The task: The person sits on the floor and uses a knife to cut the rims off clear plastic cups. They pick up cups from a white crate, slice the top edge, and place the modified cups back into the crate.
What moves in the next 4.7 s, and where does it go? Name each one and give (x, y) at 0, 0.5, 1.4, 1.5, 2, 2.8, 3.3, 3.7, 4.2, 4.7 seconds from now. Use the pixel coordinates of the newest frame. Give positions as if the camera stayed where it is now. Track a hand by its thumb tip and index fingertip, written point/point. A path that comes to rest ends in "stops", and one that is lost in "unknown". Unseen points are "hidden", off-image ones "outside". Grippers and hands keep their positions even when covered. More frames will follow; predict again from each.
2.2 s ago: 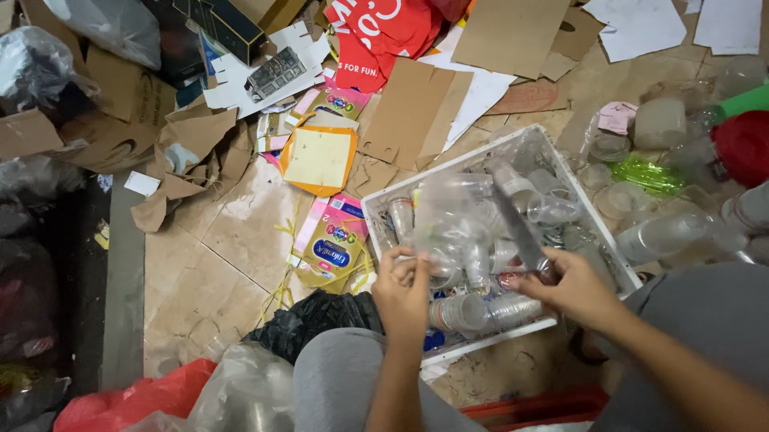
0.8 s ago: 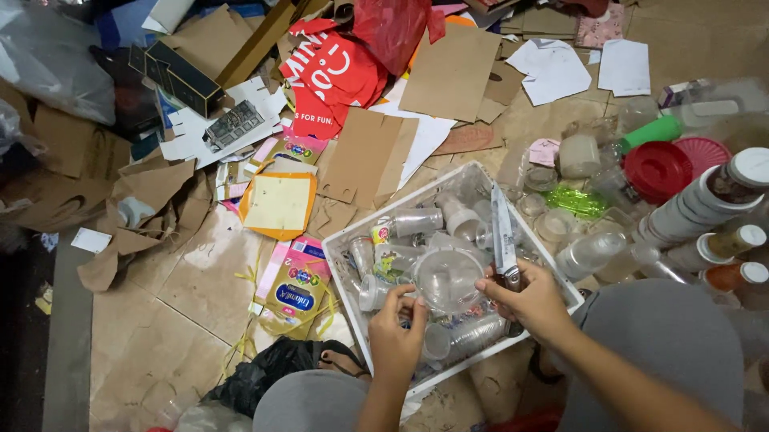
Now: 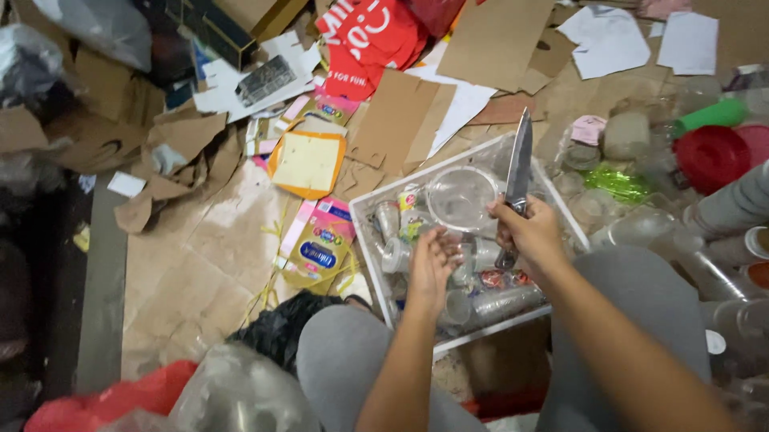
kitchen knife with dark handle: (517, 190) (525, 191) (541, 188) (541, 186) (533, 197) (536, 218) (549, 221) (534, 233) (504, 267) (501, 269)
clear plastic cup: (463, 199) (471, 206) (484, 198) (484, 197) (478, 211) (482, 234) (490, 238) (477, 236) (412, 202) (435, 196)
left hand: (431, 230)/(444, 229) (429, 224)/(433, 227) (447, 230)/(451, 226) (447, 229)/(452, 226) (438, 221)/(477, 232) (452, 251)/(444, 234) (461, 258)/(456, 235) (454, 265)/(446, 254) (420, 240)/(407, 242) (438, 250)/(435, 252)
right hand: (489, 201)/(499, 210) (496, 206)/(507, 211) (510, 205)/(521, 207) (509, 205)/(521, 208) (506, 216)/(515, 213) (513, 243)/(524, 241) (525, 251)/(530, 239) (517, 259)/(524, 256) (511, 271)/(513, 283) (507, 271)/(510, 286)

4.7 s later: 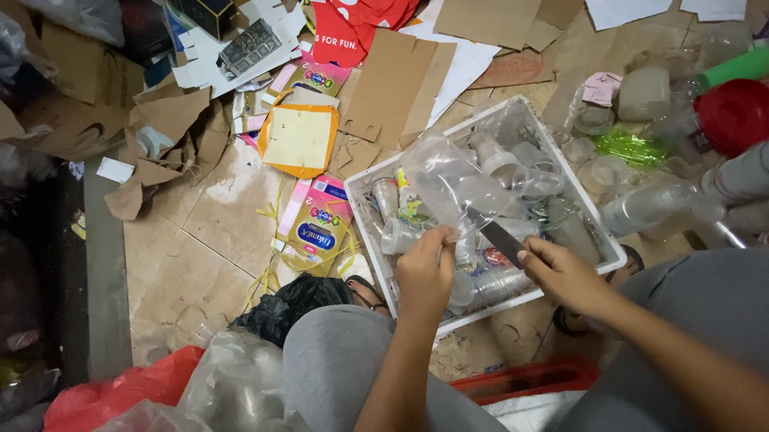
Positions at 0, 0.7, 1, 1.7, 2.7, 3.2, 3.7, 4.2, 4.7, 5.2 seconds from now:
kitchen knife with dark handle: (519, 253) (520, 247) (522, 247) (528, 241) (517, 209) (515, 207) (497, 205) (512, 239) (565, 232) (582, 230)
clear plastic cup: (447, 180) (476, 187) (486, 188) (494, 196) (455, 168) (442, 167) (456, 177) (457, 188) (469, 224) (521, 241)
left hand: (453, 240)/(449, 242) (465, 234)/(456, 229) (461, 235)/(457, 228) (476, 246)/(478, 238) (459, 218)/(448, 210) (443, 214)/(431, 206) (464, 232)/(456, 224) (451, 240)/(441, 233) (449, 252)/(442, 247) (497, 273)/(490, 263)
right hand: (526, 255)/(530, 271) (531, 252)/(526, 259) (531, 253)/(523, 255) (535, 245)/(530, 243) (516, 226)/(516, 221) (519, 227)/(519, 222) (505, 233)/(505, 211) (521, 260)/(518, 250) (545, 267)/(543, 251) (558, 257)/(561, 249)

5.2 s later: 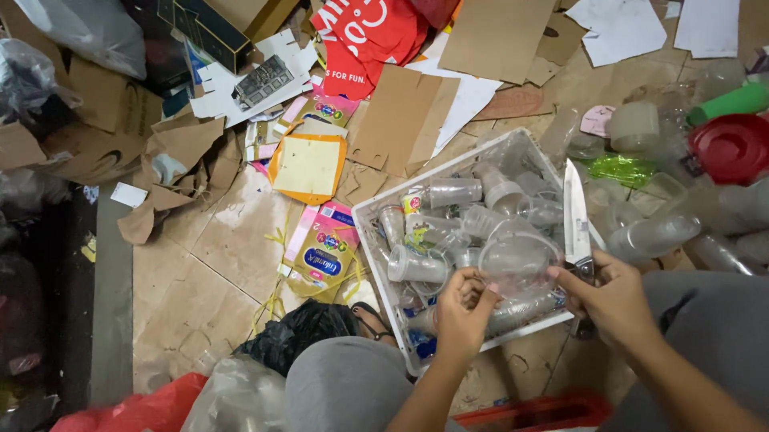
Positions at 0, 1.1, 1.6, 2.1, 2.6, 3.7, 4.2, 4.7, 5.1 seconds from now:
kitchen knife with dark handle: (578, 247) (554, 250) (549, 254) (537, 258) (542, 255) (548, 254) (529, 285) (531, 287) (531, 277)
clear plastic cup: (518, 258) (496, 258) (487, 254) (482, 253) (479, 260) (473, 268) (448, 255) stops
left hand: (494, 289)/(488, 280) (455, 268)/(511, 278) (459, 269)/(498, 269) (458, 272)/(502, 265) (449, 270)/(492, 264) (433, 270)/(479, 265) (419, 272)/(462, 257) (430, 274)/(466, 260) (429, 276)/(500, 280)
right hand: (554, 274)/(558, 267) (537, 282)/(541, 264) (534, 286)/(539, 274) (525, 286)/(535, 279) (530, 280)/(531, 263) (554, 259)/(540, 271) (536, 273)/(533, 288) (535, 275)/(529, 291) (542, 266)/(534, 283)

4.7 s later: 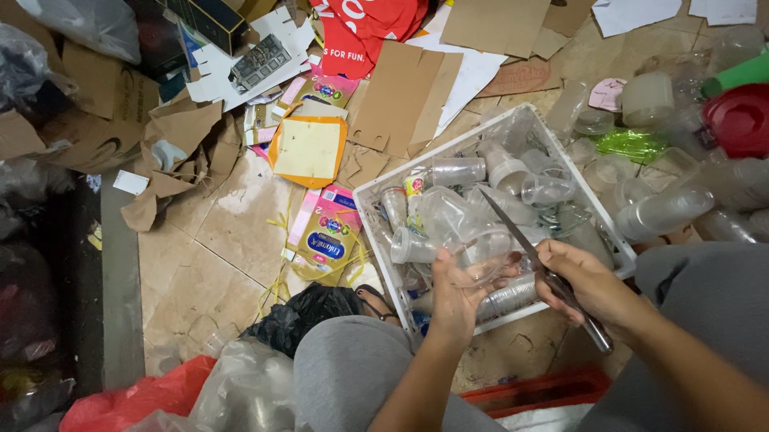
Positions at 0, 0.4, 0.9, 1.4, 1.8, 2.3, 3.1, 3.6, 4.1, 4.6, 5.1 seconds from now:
kitchen knife with dark handle: (542, 265) (542, 255) (568, 243) (579, 236) (563, 226) (546, 228) (535, 239) (536, 245) (531, 251) stops
clear plastic cup: (463, 234) (457, 232) (453, 226) (447, 231) (445, 229) (452, 227) (455, 224) (455, 225) (453, 223) stops
left hand: (437, 253)/(474, 238) (435, 255)/(509, 257) (432, 260)/(479, 237) (424, 247)/(460, 239) (421, 247)/(460, 239) (425, 254)/(449, 239) (426, 244)/(503, 250) (433, 251)/(458, 244) (450, 256)/(466, 227) (458, 257)/(476, 231) (446, 257)/(461, 227)
right hand: (546, 252)/(539, 269) (553, 243)/(544, 260) (547, 262)/(554, 265) (548, 261)/(539, 227) (582, 236)/(571, 218) (571, 242)/(550, 217) (557, 248)/(545, 265) (557, 254)/(543, 278) (553, 256)/(538, 280) (559, 252)/(542, 278) (554, 256)/(536, 278)

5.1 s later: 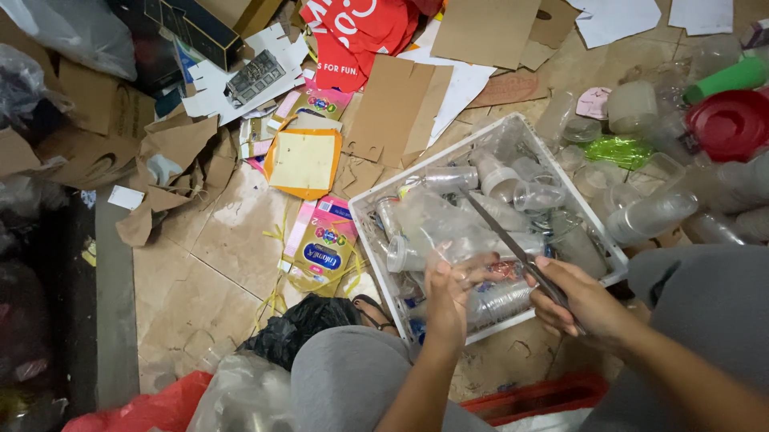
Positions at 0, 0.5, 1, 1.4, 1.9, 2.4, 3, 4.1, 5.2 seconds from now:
clear plastic cup: (439, 230) (441, 230) (433, 235) (443, 235) (444, 235) (450, 234) (451, 236) (466, 236) (451, 234)
left hand: (436, 267)/(450, 237) (446, 266)/(455, 240) (427, 262)/(453, 241) (437, 262)/(453, 243) (441, 260)/(455, 243) (449, 257)/(456, 246) (464, 260)/(454, 251) (474, 261)/(442, 253) (473, 256)/(441, 249)

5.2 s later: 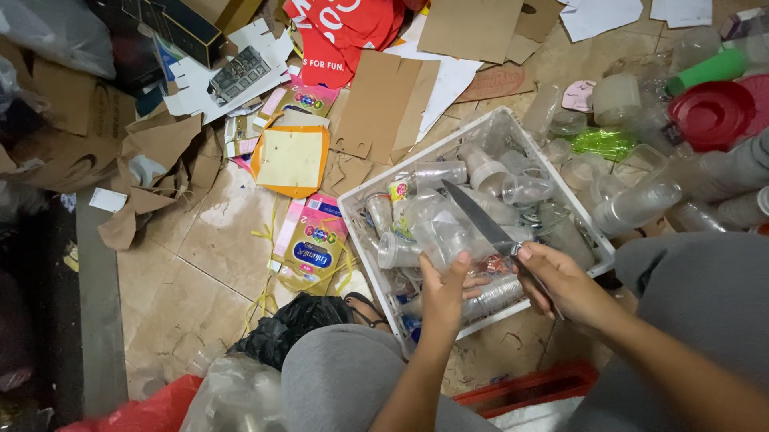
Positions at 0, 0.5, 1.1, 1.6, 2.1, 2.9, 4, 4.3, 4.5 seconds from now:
left hand: (462, 253)/(430, 246) (425, 255)/(433, 248) (447, 261)/(441, 243) (427, 254)/(440, 238) (423, 257)/(434, 238) (428, 257)/(439, 250) (433, 259)/(410, 250) (433, 259)/(402, 239) (430, 257)/(402, 241)

